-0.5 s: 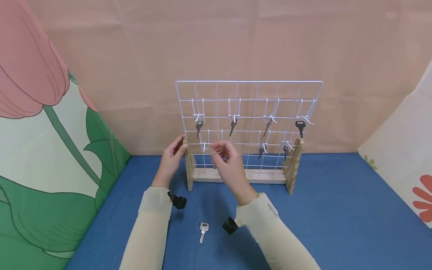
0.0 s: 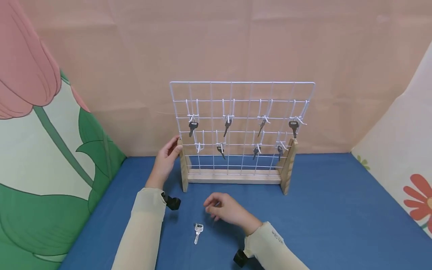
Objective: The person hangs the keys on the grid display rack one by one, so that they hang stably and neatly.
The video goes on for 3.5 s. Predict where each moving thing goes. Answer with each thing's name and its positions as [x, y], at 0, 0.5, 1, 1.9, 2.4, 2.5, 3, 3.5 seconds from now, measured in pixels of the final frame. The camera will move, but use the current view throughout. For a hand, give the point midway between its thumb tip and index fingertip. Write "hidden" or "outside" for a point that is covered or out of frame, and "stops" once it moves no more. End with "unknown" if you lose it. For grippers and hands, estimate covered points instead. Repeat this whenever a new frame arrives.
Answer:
silver key: [198, 232] [198, 232] [197, 235] [197, 233] [202, 211] [204, 207] [200, 176] [197, 163]
right hand: [202, 208] [197, 230] [199, 228] [196, 225] [201, 208] [202, 202] [198, 169] [196, 156]

